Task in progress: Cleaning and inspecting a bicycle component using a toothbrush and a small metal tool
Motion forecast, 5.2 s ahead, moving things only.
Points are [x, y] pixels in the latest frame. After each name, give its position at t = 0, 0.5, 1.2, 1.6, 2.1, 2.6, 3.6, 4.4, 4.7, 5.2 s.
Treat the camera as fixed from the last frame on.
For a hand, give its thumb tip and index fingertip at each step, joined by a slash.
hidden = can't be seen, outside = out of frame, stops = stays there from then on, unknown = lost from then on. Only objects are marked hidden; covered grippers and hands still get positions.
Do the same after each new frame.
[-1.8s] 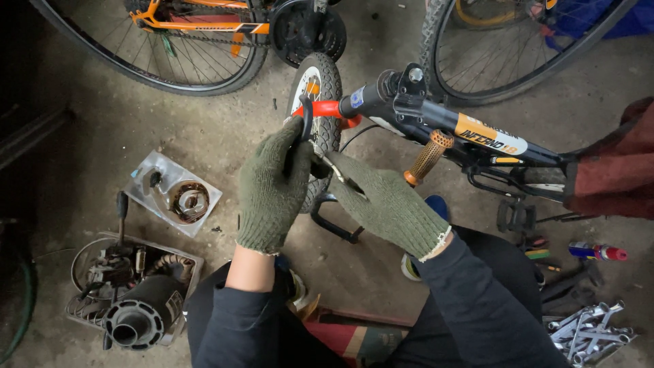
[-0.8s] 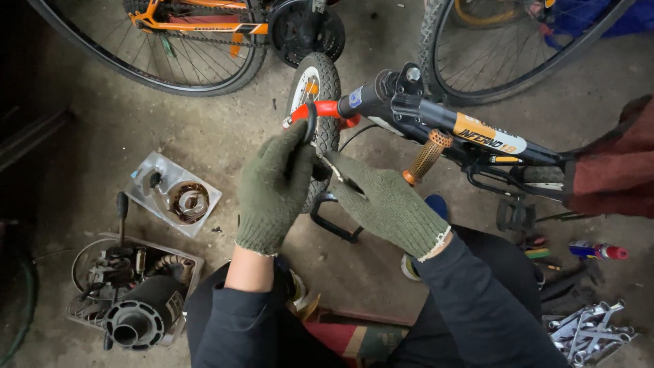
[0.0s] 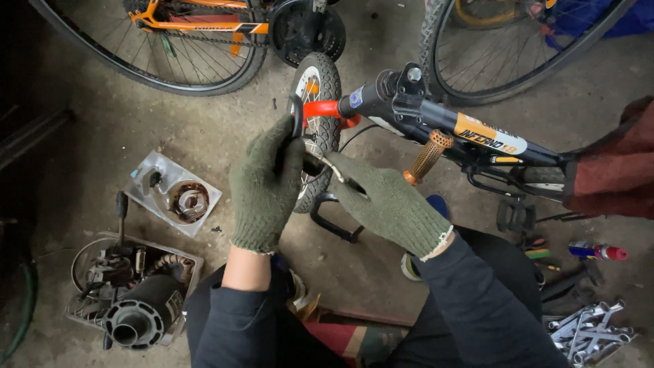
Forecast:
worn white toothbrush: [336, 172] [342, 178] [339, 175] [338, 170] [338, 169] [342, 173] [349, 171] [348, 165] [346, 167] [357, 168]
dark grey brake lever: [300, 145] [327, 153] [314, 150] [308, 146] [302, 145] [314, 149] [305, 144] [299, 142] [293, 141] [284, 149]
left hand: [301, 142]/[294, 120] [328, 154]/[323, 127] [316, 149]/[309, 126] [309, 147]/[302, 125] [306, 145]/[295, 121] [316, 149]/[307, 126] [309, 143]/[297, 120] [295, 136]/[281, 110] [277, 134]/[266, 112] [272, 128]/[258, 107]
right hand: [332, 193]/[327, 188] [340, 193]/[331, 162] [347, 196]/[330, 175] [342, 193]/[335, 156] [343, 191]/[329, 153] [328, 201]/[338, 189] [353, 189]/[333, 153] [351, 182]/[335, 144] [351, 185]/[334, 147] [359, 188]/[350, 163]

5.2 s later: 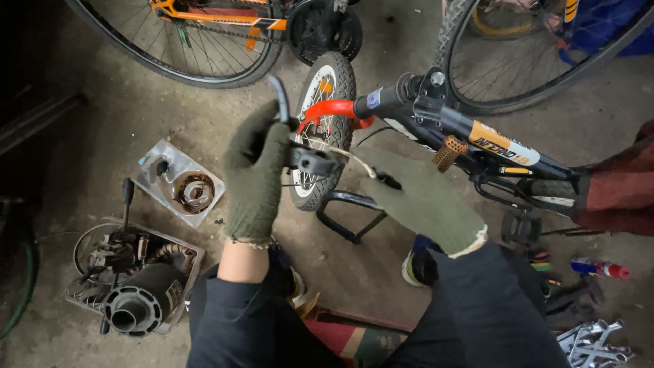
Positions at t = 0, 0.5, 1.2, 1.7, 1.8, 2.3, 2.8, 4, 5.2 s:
worn white toothbrush: [367, 169] [368, 176] [368, 204] [370, 204] [376, 199] [374, 205] [367, 209] [331, 177] [370, 154]
dark grey brake lever: [296, 146] [305, 153] [331, 178] [328, 179] [324, 180] [331, 183] [335, 185] [304, 147] [337, 173]
left hand: [286, 124]/[273, 103] [295, 138]/[292, 111] [330, 168]/[330, 143] [325, 168]/[327, 146] [320, 166]/[321, 142] [331, 173]/[334, 151] [334, 178]/[338, 156] [286, 125]/[269, 104] [325, 157]/[337, 127]
right hand: [368, 189]/[361, 164] [373, 189]/[357, 161] [367, 218]/[352, 194] [372, 213]/[354, 196] [377, 209]/[362, 190] [375, 217]/[359, 197] [371, 224]/[353, 202] [350, 195]/[331, 164] [383, 174]/[359, 132]

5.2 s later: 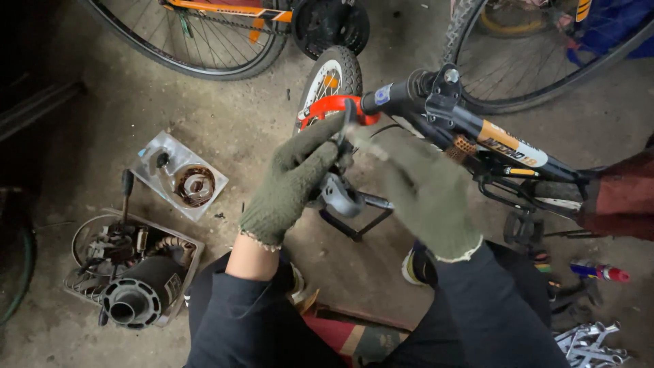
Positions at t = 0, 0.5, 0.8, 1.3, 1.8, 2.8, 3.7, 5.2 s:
worn white toothbrush: [376, 150] [372, 154] [368, 158] [392, 138] [404, 172] [446, 152] [458, 156] [459, 155]
dark grey brake lever: [341, 170] [336, 186] [328, 191] [330, 194] [315, 152] [379, 134] [393, 123] [416, 77]
left hand: [330, 152]/[342, 122] [331, 165]/[347, 136] [322, 168]/[341, 140] [331, 171]/[344, 153] [291, 128]/[297, 106] [383, 165]/[374, 109] [377, 153]/[376, 111] [359, 117]/[366, 93]
right hand: [388, 171]/[366, 128] [384, 164]/[379, 141] [373, 167]/[378, 150] [376, 153]/[391, 122] [373, 180]/[379, 149] [407, 157]/[435, 120] [408, 144]/[441, 124] [433, 128]/[455, 103]

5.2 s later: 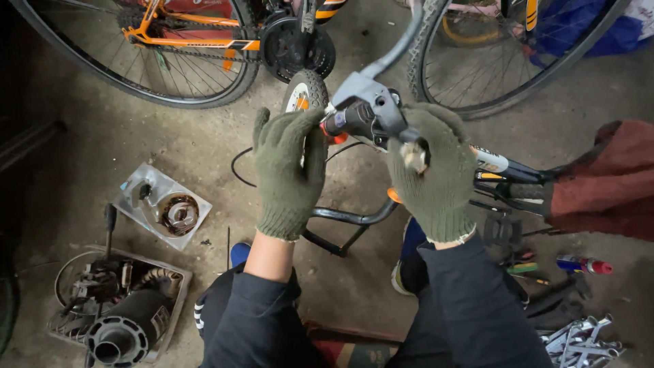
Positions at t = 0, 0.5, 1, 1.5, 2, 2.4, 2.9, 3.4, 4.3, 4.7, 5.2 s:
worn white toothbrush: [414, 158] [443, 165] [427, 176] [421, 176] [419, 175] [425, 175] [427, 173] [436, 169] [476, 140] [466, 136] [460, 146]
dark grey brake lever: [368, 92] [369, 102] [364, 98] [357, 96] [339, 113] [334, 131] [322, 133] [293, 106] [374, 108] [371, 101] [392, 95]
left hand: [322, 131]/[325, 109] [338, 151]/[323, 126] [319, 148]/[310, 120] [323, 144]/[312, 116] [328, 140]/[331, 119] [340, 145]/[331, 123] [332, 150]/[316, 126] [303, 142]/[283, 102] [338, 147]/[370, 129] [349, 133]/[358, 98] [339, 140]/[327, 109]
right hand: [389, 136]/[403, 113] [402, 134]/[421, 110] [387, 146]/[405, 119] [380, 148]/[407, 117] [382, 147]/[402, 121] [386, 145]/[402, 120] [391, 145]/[402, 121] [395, 143]/[404, 118] [436, 120]/[448, 94] [420, 114]/[424, 98] [418, 127]/[417, 111]

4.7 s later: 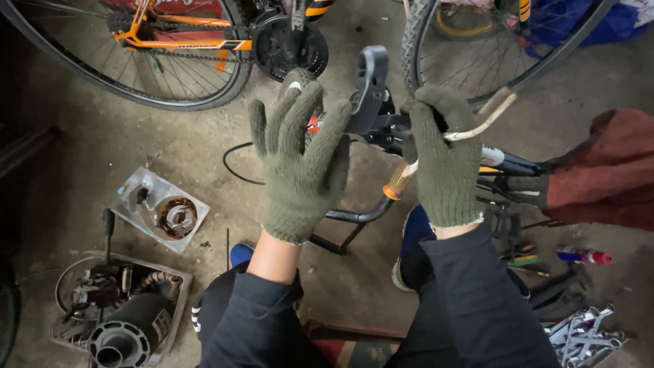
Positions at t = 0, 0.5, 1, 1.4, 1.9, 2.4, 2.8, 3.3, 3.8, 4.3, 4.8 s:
worn white toothbrush: [463, 135] [457, 145] [504, 146] [552, 200] [378, 251] [268, 212] [230, 207] [223, 209] [201, 224] [201, 215] [211, 206]
dark grey brake lever: [366, 102] [386, 95] [386, 95] [386, 95] [386, 95] [386, 95] hidden hidden hidden hidden hidden
left hand: [344, 134]/[352, 99] [335, 142]/[321, 111] [344, 146]/[309, 115] [311, 156]/[270, 121] [215, 192]/[166, 157] [153, 220]/[130, 188] [156, 243]/[148, 212] [149, 260]/[131, 225] [134, 278]/[119, 254] [149, 238]/[141, 224] [183, 247]/[186, 241]
right hand: [416, 114]/[419, 97] [414, 127]/[413, 110] [488, 112]/[464, 108] [533, 169]/[524, 166] [368, 170]/[361, 158] [243, 221]/[231, 215] [209, 235]/[211, 184] [199, 214]/[193, 200] [177, 229]/[199, 230] [188, 228]/[186, 210] [198, 218]/[192, 208]

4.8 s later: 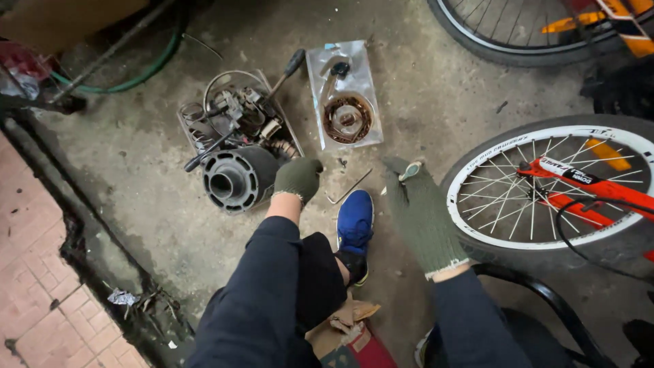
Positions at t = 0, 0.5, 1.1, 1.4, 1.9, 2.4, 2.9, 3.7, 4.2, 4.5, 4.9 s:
worn white toothbrush: [405, 176] [395, 200] [444, 248] [441, 219] [478, 168] [462, 169] [464, 176] [467, 169] [461, 172] [459, 176] [449, 180]
small metal screw: hidden hidden hidden hidden hidden [437, 176] [451, 173] [441, 151] hidden hidden hidden
left hand: [315, 175]/[318, 172] [325, 167]/[327, 160] [328, 157]/[330, 150] [328, 162]/[324, 145] [397, 155]/[408, 147] [428, 184]/[444, 165] [445, 184]/[453, 163] [435, 167]/[443, 138] [447, 182]/[452, 145] [444, 185]/[456, 156] [431, 172]/[447, 152]
right hand: [391, 178]/[384, 164] [379, 206]/[375, 186] [414, 304]/[416, 296] [424, 232]/[432, 236] [464, 195]/[482, 166] [452, 202]/[473, 157] [446, 208]/[459, 178] [467, 193]/[475, 176] [467, 199]/[473, 179] [466, 204]/[463, 184] [457, 206]/[446, 191]

